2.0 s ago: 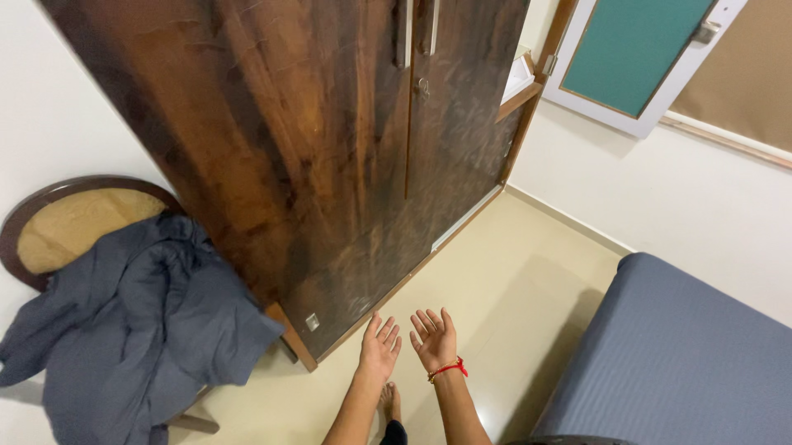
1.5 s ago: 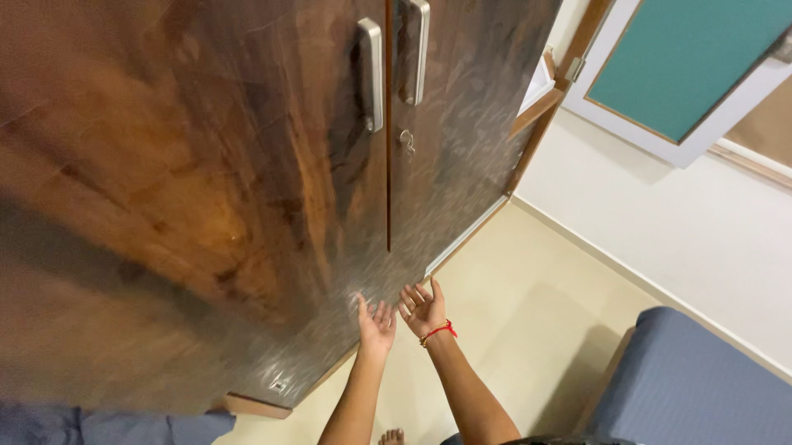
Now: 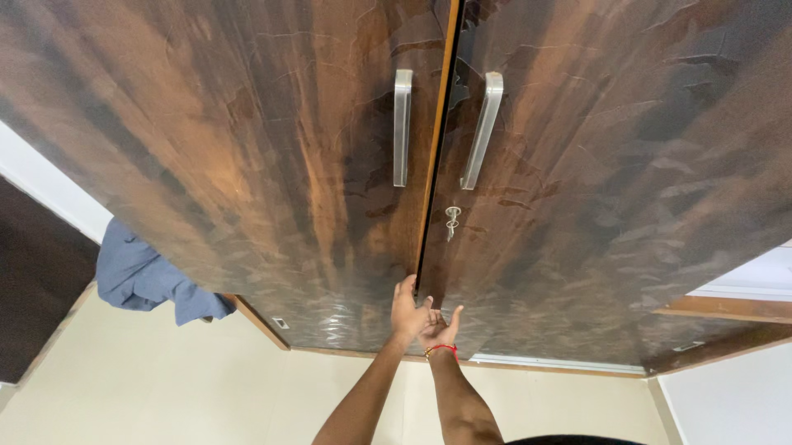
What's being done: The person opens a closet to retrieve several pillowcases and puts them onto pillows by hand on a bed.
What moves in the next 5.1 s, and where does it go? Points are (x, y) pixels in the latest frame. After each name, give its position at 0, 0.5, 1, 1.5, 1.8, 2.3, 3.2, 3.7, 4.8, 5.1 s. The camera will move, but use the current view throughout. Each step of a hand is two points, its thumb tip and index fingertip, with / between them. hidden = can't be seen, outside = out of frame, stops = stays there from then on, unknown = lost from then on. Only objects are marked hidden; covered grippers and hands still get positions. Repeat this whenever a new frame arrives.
dark wooden wardrobe door: (247, 136) (247, 136) (247, 136) (195, 113) (196, 118) (248, 118) (288, 114) (240, 202) outside outside
dark wooden wardrobe door with lock: (594, 148) (594, 148) (594, 148) (571, 132) (542, 138) (578, 164) (626, 157) (604, 189) (434, 389) (434, 389)
left hand: (430, 298)/(414, 275) (392, 247)/(377, 225) (376, 182)/(360, 153) (376, 182)/(364, 162) (371, 183)/(359, 156) (399, 237)/(407, 223) (414, 226)/(423, 211) (395, 301)/(398, 280) (208, 436)/(177, 423) (262, 397)/(235, 379)
right hand: (441, 303)/(435, 306) (422, 228)/(442, 205) (403, 165)/(416, 149) (427, 164)/(419, 163) (426, 194)/(425, 187) (412, 268)/(413, 260) (424, 286)/(424, 283) (422, 315)/(421, 311) (272, 399)/(272, 353) (321, 358)/(353, 326)

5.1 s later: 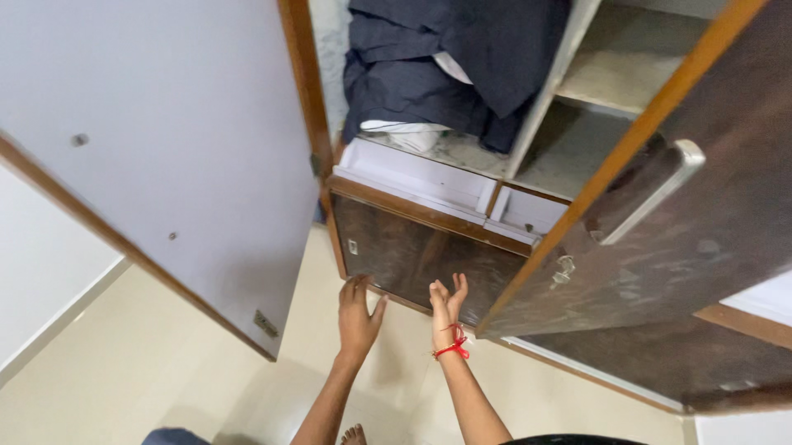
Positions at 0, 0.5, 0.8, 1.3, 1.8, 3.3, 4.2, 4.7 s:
dark wooden wardrobe door with lock: (668, 210) (714, 217) (760, 280) outside (608, 191) stops
pillow with loose dark grey pillowcase: (501, 37) (501, 37) (501, 37) (501, 37) (501, 37) outside outside outside
left hand: (385, 296)/(369, 275) (509, 312)/(504, 296) (547, 375)/(550, 346) (587, 417)/(593, 402) (475, 267)/(478, 255) (424, 47)/(430, 28) (411, 14)/outside (402, 37)/(402, 9)
right hand: (431, 286)/(460, 272) (477, 303)/(483, 293) (498, 348)/(517, 340) (577, 418)/(602, 430) (501, 289)/(516, 286) (523, 59)/(527, 61) (498, 65)/(507, 14) (495, 57)/(497, 47)

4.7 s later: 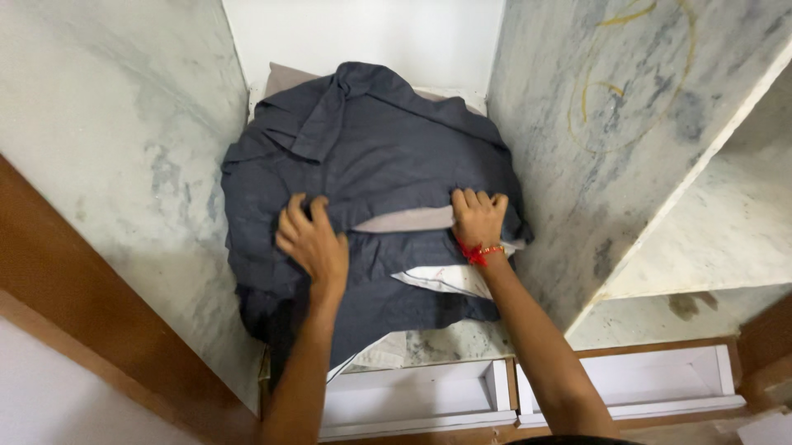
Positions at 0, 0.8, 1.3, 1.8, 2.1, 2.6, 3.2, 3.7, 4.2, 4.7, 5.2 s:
pillow with loose dark grey pillowcase: (377, 155) (374, 161) (383, 151) (381, 175) (390, 186) (386, 296) outside outside outside hidden hidden
left hand: (334, 230)/(322, 204) (334, 214)/(336, 216) (353, 174)/(344, 188) (371, 224)/(347, 205) (337, 214)/(336, 202) (342, 332)/(345, 304) outside/(389, 420) outside outside outside unknown
right hand: (459, 207)/(458, 199) (480, 238)/(492, 236) (480, 185)/(448, 201) (463, 182)/(443, 180) (468, 209)/(457, 199) (493, 312)/(475, 294) outside/(528, 415) outside outside outside unknown

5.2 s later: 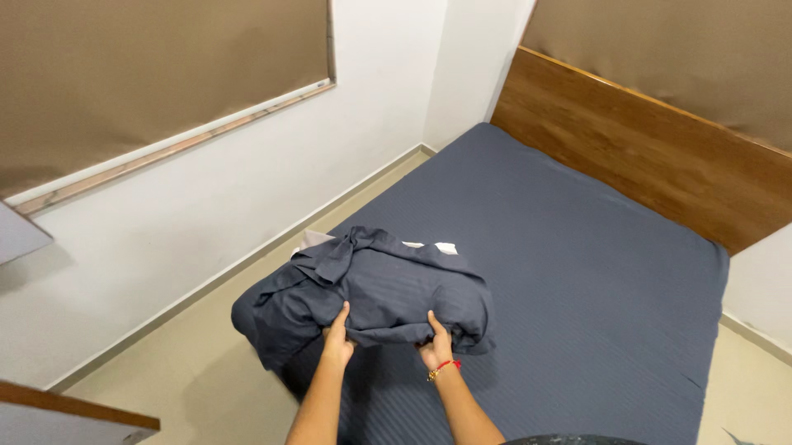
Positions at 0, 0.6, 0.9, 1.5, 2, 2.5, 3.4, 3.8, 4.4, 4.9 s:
pillow with loose dark grey pillowcase: (369, 294) (330, 331) stops
left hand: (347, 307)/(340, 309) (302, 323)/(281, 337) (220, 356)/(235, 357) outside outside unknown
right hand: (433, 314)/(427, 318) (369, 309)/(365, 315) (296, 307)/(282, 317) outside outside outside unknown

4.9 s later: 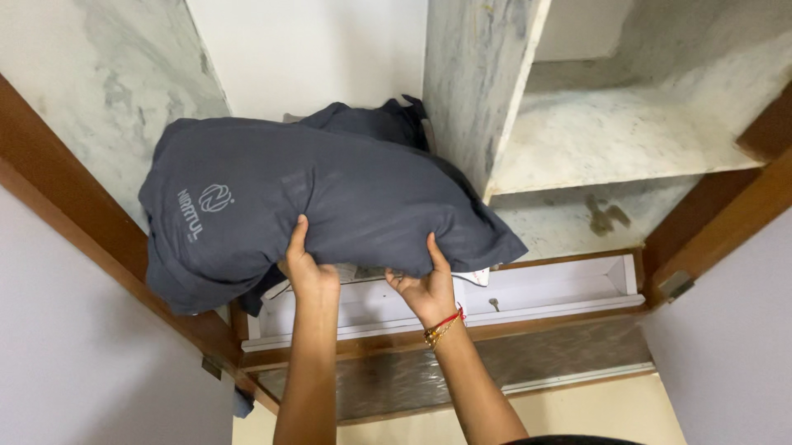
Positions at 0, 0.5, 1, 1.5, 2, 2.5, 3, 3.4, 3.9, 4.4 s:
pillow with dark grey logo pillowcase: (328, 204) (374, 322) outside outside outside hidden hidden hidden hidden hidden
left hand: (305, 217)/(291, 214) (358, 300)/(346, 295) (498, 411)/(484, 398) outside outside unknown
right hand: (432, 234)/(412, 232) (447, 403)/(488, 373) outside outside unknown

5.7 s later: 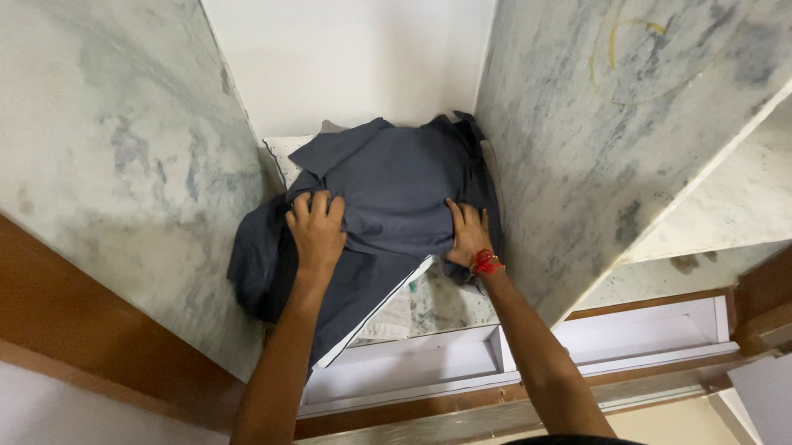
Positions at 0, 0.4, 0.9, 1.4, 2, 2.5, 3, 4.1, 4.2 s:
pillow with loose dark grey pillowcase: (390, 185) (392, 173) (371, 194) (396, 256) outside outside hidden hidden hidden
left hand: (342, 228)/(340, 204) (363, 187)/(364, 170) (329, 231)/(325, 226) (311, 288)/(302, 308) outside outside outside unknown
right hand: (442, 251)/(452, 197) (397, 238)/(437, 184) (436, 215)/(453, 197) (475, 279)/(501, 276) outside outside unknown

